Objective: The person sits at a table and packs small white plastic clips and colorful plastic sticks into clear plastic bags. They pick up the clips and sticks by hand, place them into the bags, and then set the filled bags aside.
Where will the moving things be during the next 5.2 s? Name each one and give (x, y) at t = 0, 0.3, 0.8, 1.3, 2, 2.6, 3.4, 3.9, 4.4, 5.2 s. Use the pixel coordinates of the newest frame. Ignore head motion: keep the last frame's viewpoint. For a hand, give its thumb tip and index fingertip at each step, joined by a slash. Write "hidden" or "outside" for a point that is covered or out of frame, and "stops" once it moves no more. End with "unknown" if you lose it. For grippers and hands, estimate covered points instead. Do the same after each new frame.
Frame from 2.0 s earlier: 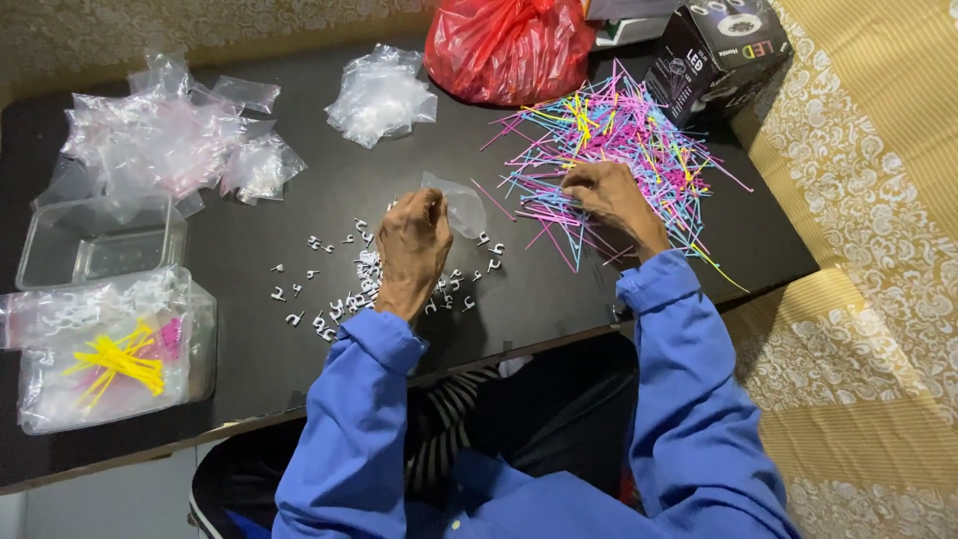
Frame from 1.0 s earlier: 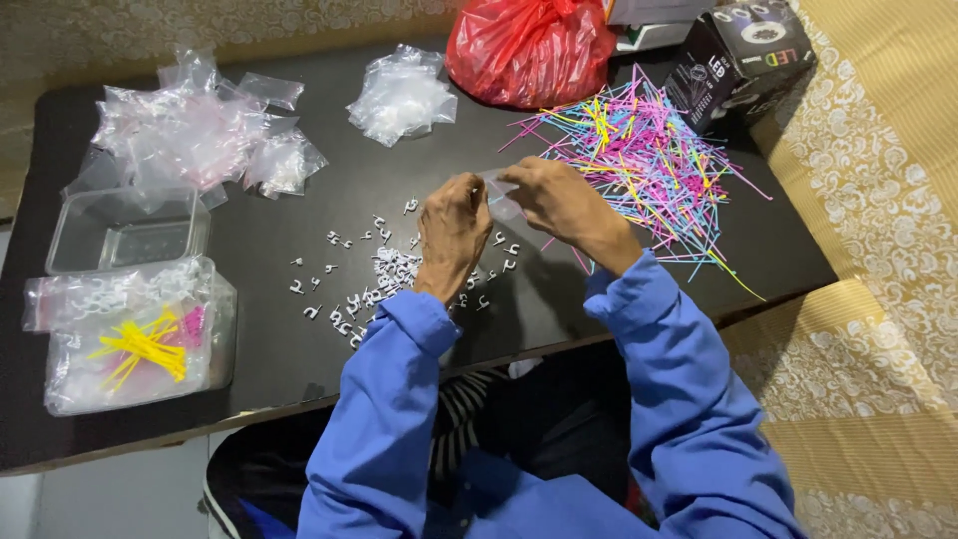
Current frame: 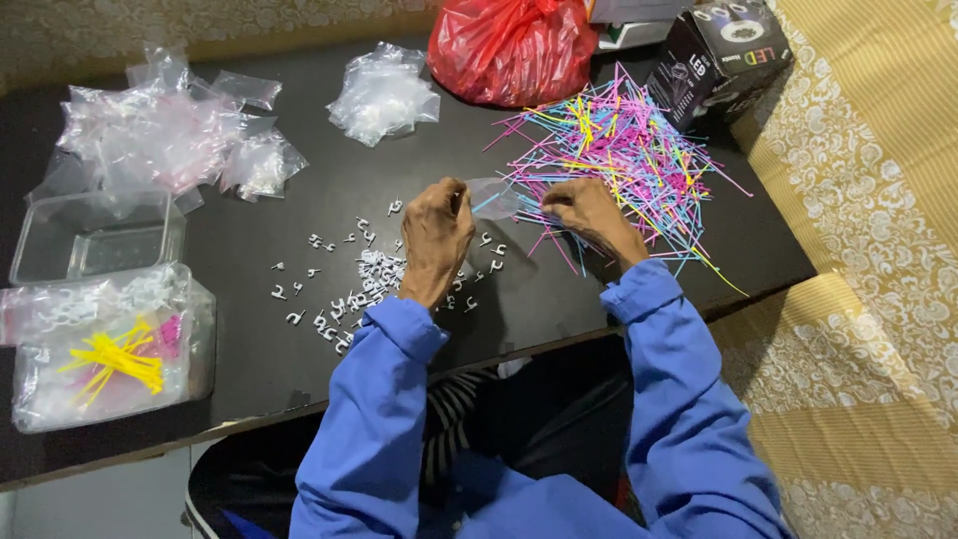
clear plastic bag: (489, 202) (474, 198) (460, 197) (443, 197) (440, 196) (468, 186) (486, 188) (479, 183) (484, 187) (499, 191)
blue plastic stick: (486, 202) (471, 199) (457, 199) (442, 201) (439, 202) (464, 190) (483, 184) hidden hidden hidden
blue plastic stick: hidden hidden hidden hidden hidden (538, 200) (488, 188) (475, 191) hidden hidden
left hand: (463, 194)/(466, 196) (449, 194)/(452, 197) (431, 197)/(437, 196) (419, 198)/(422, 199) (416, 197)/(418, 199) (443, 181)/(444, 181) (462, 178)/(467, 181) (453, 176)/(455, 178) (459, 178)/(462, 178) (474, 180)/(478, 182)
right hand: (544, 210)/(541, 203) (537, 205)/(528, 195) (535, 207)/(529, 203) (523, 205)/(519, 201) (528, 198)/(523, 189) (541, 199)/(538, 192) (517, 189)/(503, 169) (543, 187)/(536, 182) (551, 204)/(545, 199) (524, 185)/(511, 176)

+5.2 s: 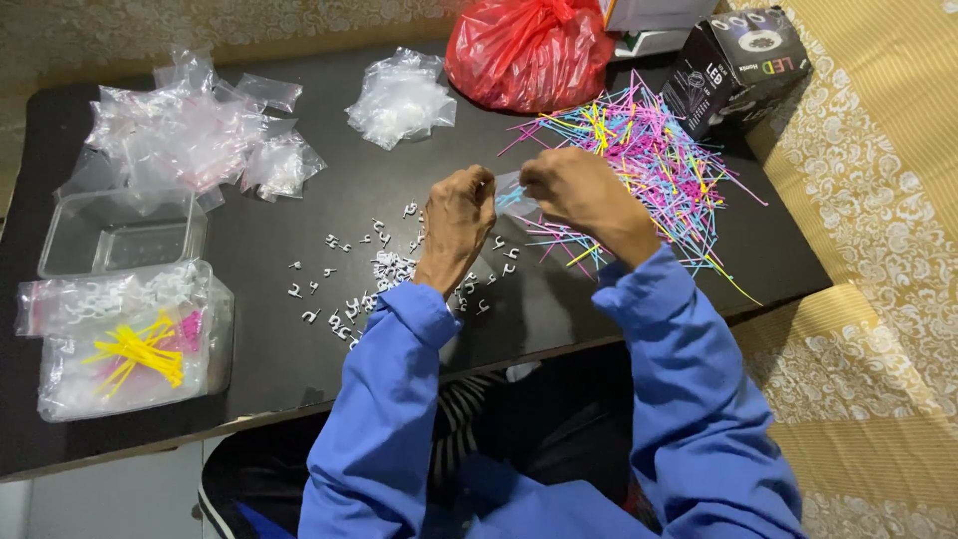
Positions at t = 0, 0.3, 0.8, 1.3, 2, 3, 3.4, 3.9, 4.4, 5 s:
clear plastic bag: (512, 196) (506, 188) (503, 191) (494, 192) (490, 193) (508, 184) (498, 185) stops
blue plastic stick: hidden hidden hidden hidden (567, 169) (507, 181) hidden hidden hidden hidden
left hand: (487, 185)/(491, 187) (480, 181)/(484, 181) (479, 179)/(483, 181) (469, 179)/(473, 183) (468, 182)/(472, 186) (485, 179)/(488, 180) (472, 174)/(475, 173) stops
right hand: (537, 191)/(525, 181) (540, 165)/(533, 155) (561, 181)/(555, 181) (557, 184)/(556, 177) (572, 173)/(570, 164) (525, 183)/(508, 161) (551, 154)/(534, 147) (563, 176)/(556, 163) (563, 165)/(559, 164) (549, 151)/(547, 151)

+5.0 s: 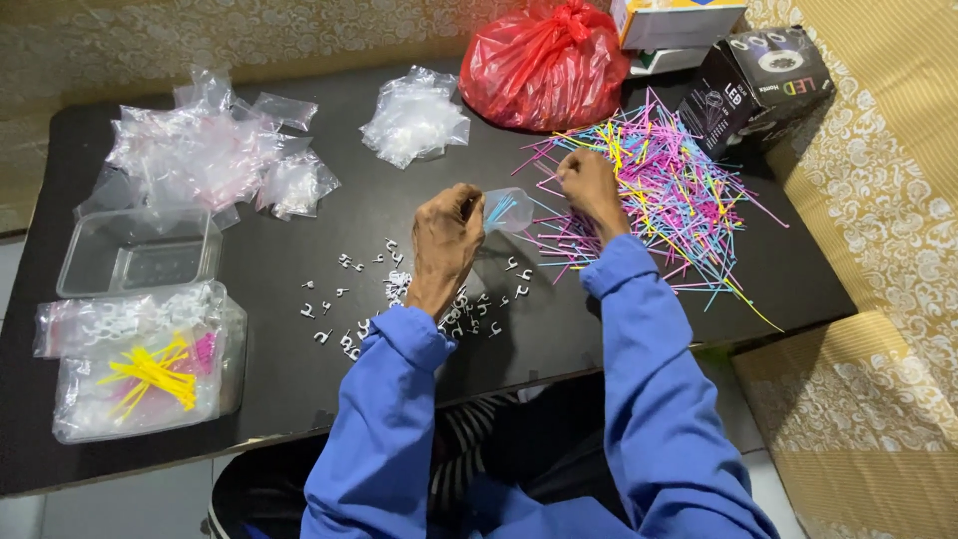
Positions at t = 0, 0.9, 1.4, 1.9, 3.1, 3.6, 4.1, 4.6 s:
clear plastic bag: (504, 211) (507, 214) (514, 216) (517, 216) (522, 214) stops
left hand: (480, 199)/(483, 199) (490, 200)/(492, 198) (491, 201)/(495, 200) (495, 200)/(499, 198) stops
right hand: (560, 173)/(559, 173) (518, 197)/(507, 200) (562, 204)/(560, 184) (608, 211)/(606, 201) (611, 219)/(610, 222) (621, 212)/(608, 206) (599, 214)/(591, 210) (591, 228)/(591, 208)

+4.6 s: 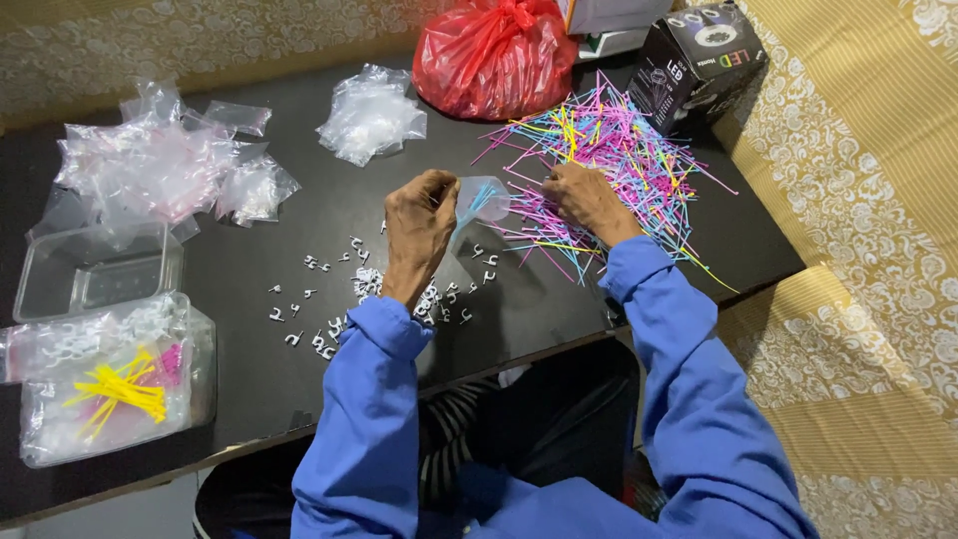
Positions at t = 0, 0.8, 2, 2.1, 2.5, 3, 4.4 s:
right hand: (555, 209)/(553, 190) (574, 179)/(563, 160) (569, 255)/(577, 239) (570, 244)/(568, 230) (584, 208)/(579, 204) (552, 227)/(566, 218) (571, 208)/(564, 207)

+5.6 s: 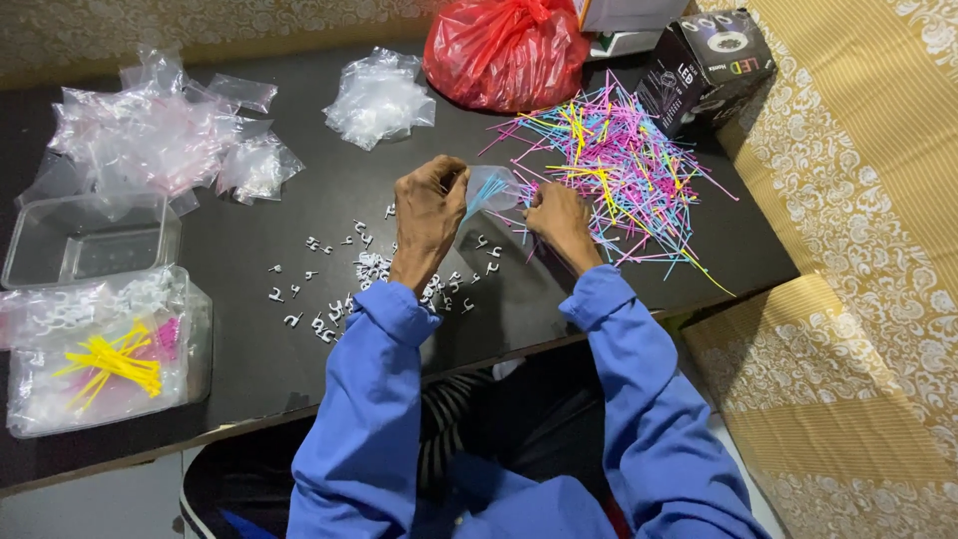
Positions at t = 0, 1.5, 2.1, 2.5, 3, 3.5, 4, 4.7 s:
clear plastic bag: (489, 192) (494, 190) (492, 189) (493, 188) (493, 201) (460, 197) (410, 179) (413, 200)
blue plastic stick: hidden (534, 172) (494, 190) hidden hidden hidden hidden hidden
left hand: (467, 172)/(470, 170) (473, 172)/(477, 171) (479, 175)/(486, 173) (476, 175)/(483, 172) (476, 176)/(480, 173) (436, 183)/(426, 159) (417, 217)/(411, 209) (403, 219)/(408, 228)
right hand: (530, 211)/(534, 208) (557, 181)/(551, 172) (514, 186)/(508, 174) (503, 175)/(492, 162) (529, 215)/(508, 156) (463, 218)/(465, 201) (414, 209)/(421, 188) (416, 183)/(418, 206)

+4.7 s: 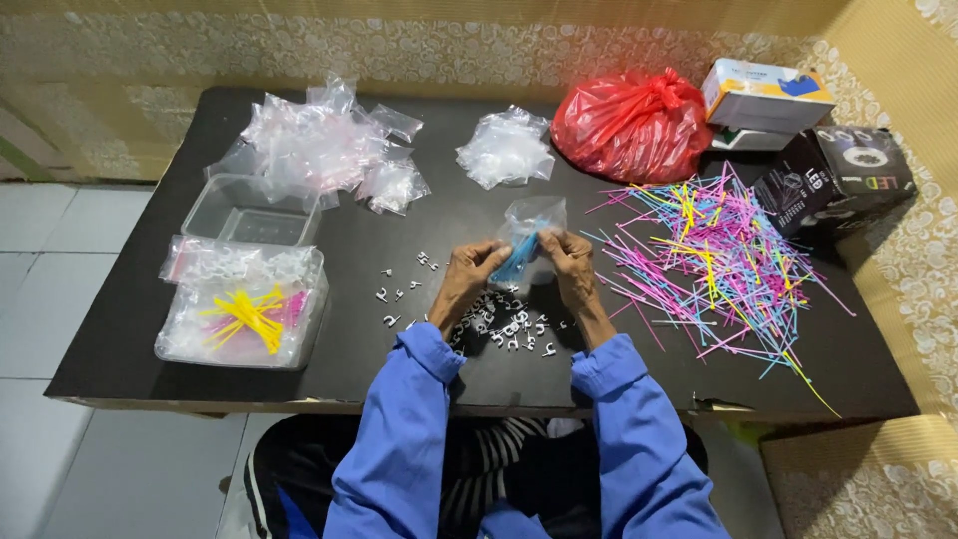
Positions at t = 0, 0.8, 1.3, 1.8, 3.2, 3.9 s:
clear plastic bag: (528, 240) (524, 245) (505, 239) (498, 244) (499, 238) (494, 229)
left hand: (517, 254)/(518, 263) (518, 249)/(515, 265) (494, 235)/(491, 238) (471, 222)/(481, 232) (507, 249)/(493, 229) (505, 246)/(488, 229)
right hand: (535, 226)/(530, 246) (535, 222)/(542, 256) (511, 246)/(510, 251) (511, 248)/(507, 256) (518, 239)/(510, 243) (505, 256)/(502, 243)

